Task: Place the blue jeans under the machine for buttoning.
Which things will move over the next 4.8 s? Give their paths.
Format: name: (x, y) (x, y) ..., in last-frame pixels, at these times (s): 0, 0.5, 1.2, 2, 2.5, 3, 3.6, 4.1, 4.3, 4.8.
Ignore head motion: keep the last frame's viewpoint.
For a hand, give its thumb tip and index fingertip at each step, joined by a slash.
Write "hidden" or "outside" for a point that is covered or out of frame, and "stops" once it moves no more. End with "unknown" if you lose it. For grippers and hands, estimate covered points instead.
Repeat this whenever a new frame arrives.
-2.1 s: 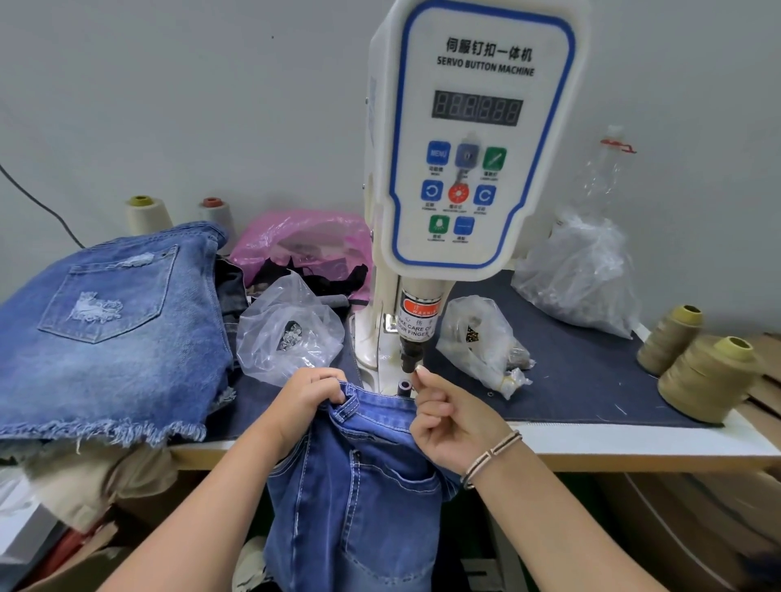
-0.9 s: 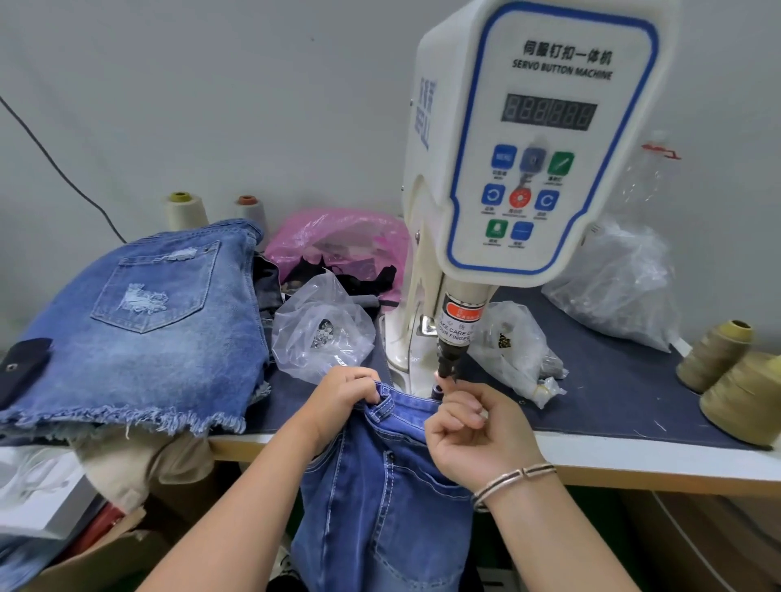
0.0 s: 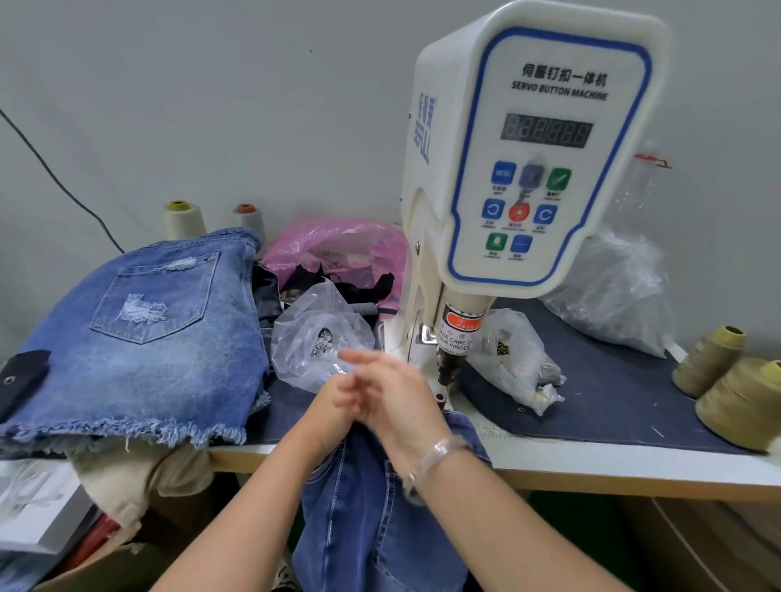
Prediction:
dark blue jeans: (381, 510) (376, 509) (375, 512) (390, 507) (396, 508) (394, 509) (397, 480) (398, 482) (398, 476) (391, 467)
left hand: (373, 386)/(384, 388) (382, 393)/(394, 385) (383, 394)/(387, 391) (384, 409)/(379, 418) (385, 410)/(385, 420) (384, 409)/(383, 417) (394, 387)/(390, 396) (383, 396)/(394, 393) (403, 418)/(382, 421) (380, 402)/(396, 367)
right hand: (356, 378)/(336, 363) (321, 348)/(326, 344) (338, 346)/(330, 340) (427, 433)/(418, 425) (431, 386)/(438, 396) (440, 394)/(436, 393) (485, 380)/(471, 382) (471, 352)/(451, 369) (462, 332)/(459, 354) (454, 368)/(439, 369)

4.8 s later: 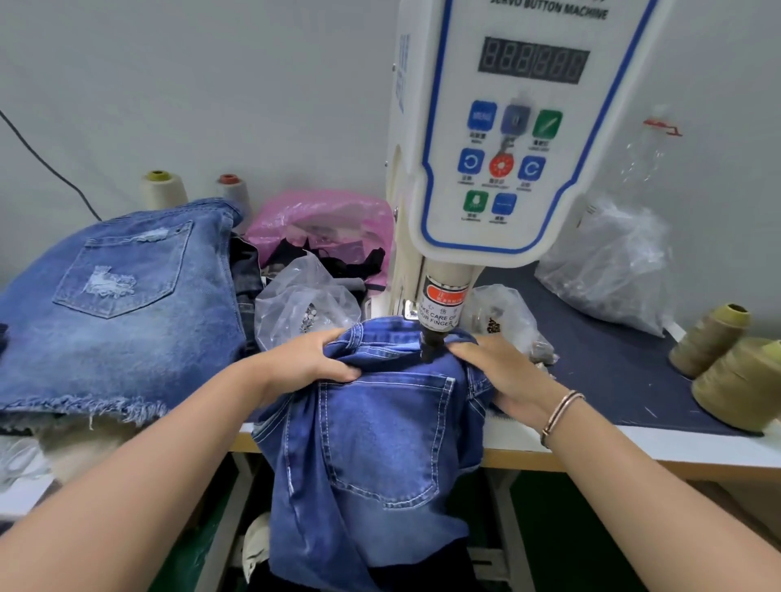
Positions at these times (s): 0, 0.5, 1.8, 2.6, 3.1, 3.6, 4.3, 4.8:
dark blue jeans: (372, 446) (367, 446) (385, 484) (382, 492) (380, 495) (383, 497) (368, 516) (360, 494)
left hand: (362, 380)/(380, 344) (345, 365)/(351, 333) (402, 418)/(391, 403) (397, 422)/(367, 422) (396, 419)/(359, 419) (397, 419)/(367, 419) (391, 417)/(380, 414) (382, 420)/(381, 426)
right hand: (441, 346)/(424, 347) (427, 345)/(416, 340) (499, 347)/(490, 359) (501, 320)/(505, 338) (431, 358)/(433, 365) (438, 361)/(422, 369) (335, 347)/(313, 343) (319, 332)/(319, 328)

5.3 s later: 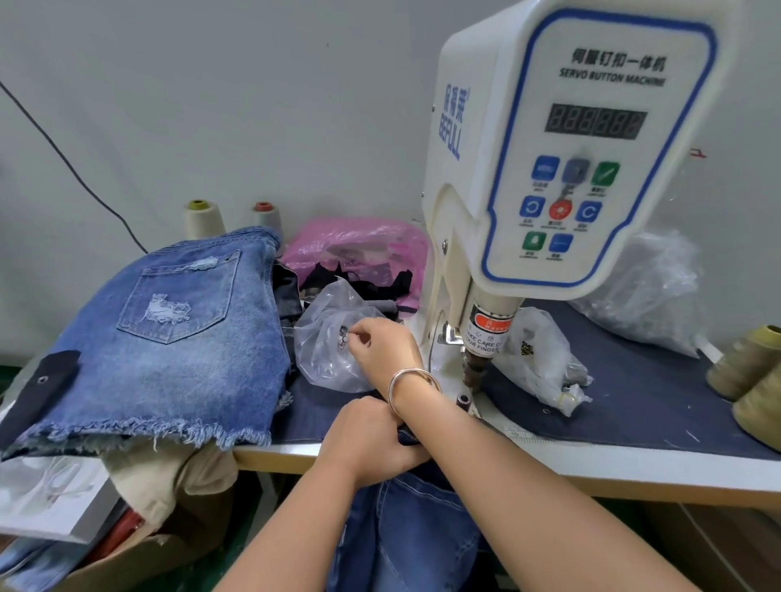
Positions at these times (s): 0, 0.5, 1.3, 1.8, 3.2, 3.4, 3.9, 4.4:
dark blue jeans: (409, 531) (414, 531) (425, 521) (427, 521) (471, 485) (482, 483) (408, 454) (432, 501)
left hand: (425, 446)/(394, 446) (424, 441)/(411, 433) (441, 443)/(394, 442) (442, 441)/(396, 442) (460, 365)/(457, 377) (454, 374)/(444, 362) (394, 322)/(372, 315) (474, 369)/(464, 383)
right hand: (354, 331)/(348, 333) (380, 385)/(381, 391) (459, 394)/(470, 397) (454, 391)/(476, 397) (511, 401)/(491, 386) (527, 373)/(496, 373) (480, 441)/(479, 432) (493, 376)/(476, 372)

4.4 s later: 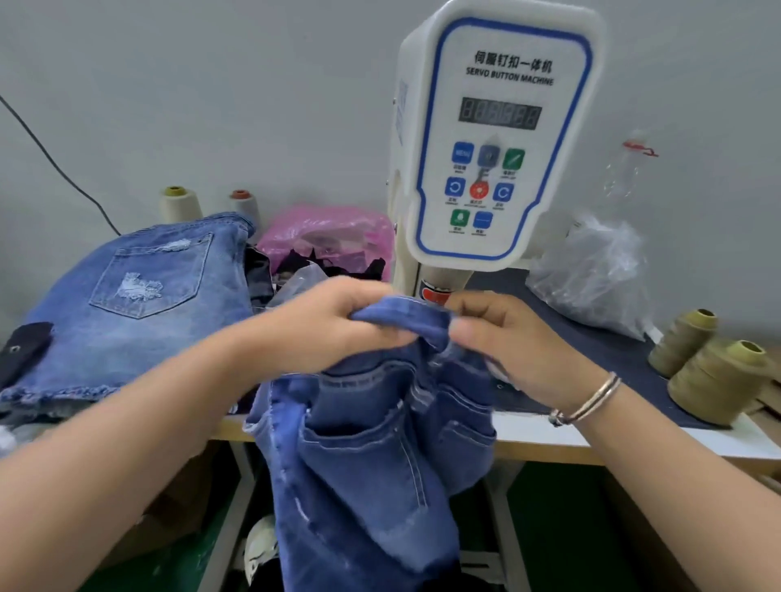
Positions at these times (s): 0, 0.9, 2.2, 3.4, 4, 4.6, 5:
dark blue jeans: (372, 446) (369, 465) (379, 457) (375, 469) stops
left hand: (415, 334)/(403, 345) (379, 386)/(387, 384) (398, 338)/(400, 358) (409, 402)/(377, 410) (409, 396)/(385, 402) stops
right hand: (429, 339)/(418, 338) (444, 406)/(456, 415) (448, 344)/(441, 361) (478, 347)/(498, 344) (483, 340)/(484, 343) (483, 359)/(488, 350) (490, 321)/(486, 328)

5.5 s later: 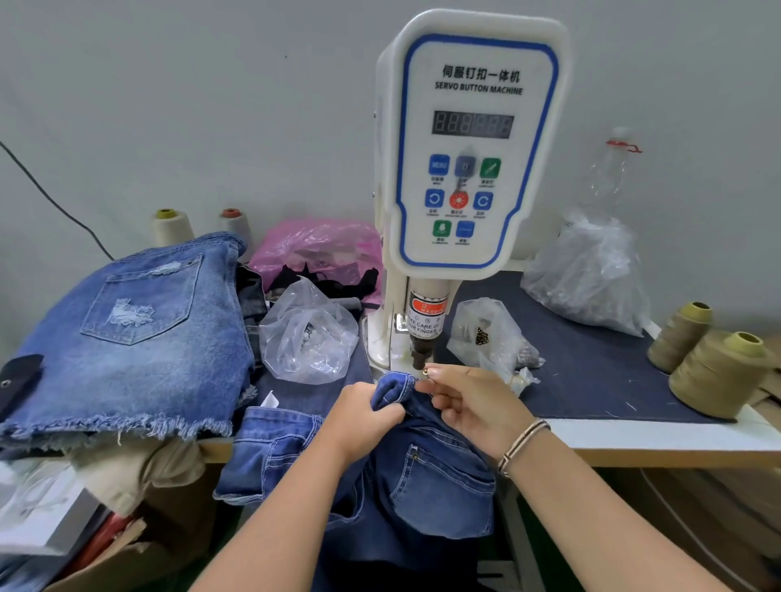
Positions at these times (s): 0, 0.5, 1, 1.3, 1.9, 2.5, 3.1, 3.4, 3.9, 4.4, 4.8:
right hand: (427, 376)/(419, 372) (418, 369)/(420, 373) (477, 342)/(467, 341) (483, 341)/(478, 344) (495, 344)/(487, 343) (492, 345)/(489, 347) (488, 348)/(481, 344) (488, 346)/(479, 343) (490, 344)/(486, 347) (488, 339)/(481, 340) (485, 340)/(480, 345)

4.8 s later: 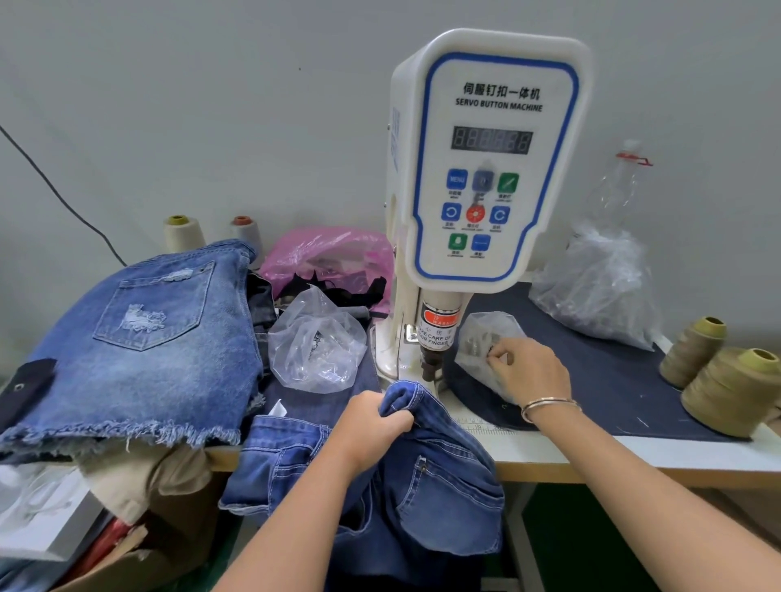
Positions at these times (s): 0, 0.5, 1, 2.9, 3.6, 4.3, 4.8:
left hand: (404, 422)/(377, 420) (403, 427)/(378, 430) (403, 427)/(379, 432) (386, 414)/(397, 413) (393, 434)/(362, 421) (394, 431)/(363, 420) (391, 427)/(362, 422)
right hand: (495, 351)/(489, 356) (430, 381)/(436, 387) (426, 385)/(435, 392) (320, 336)/(317, 342) (429, 382)/(429, 391) (431, 389)/(442, 406) (446, 401)/(432, 387)

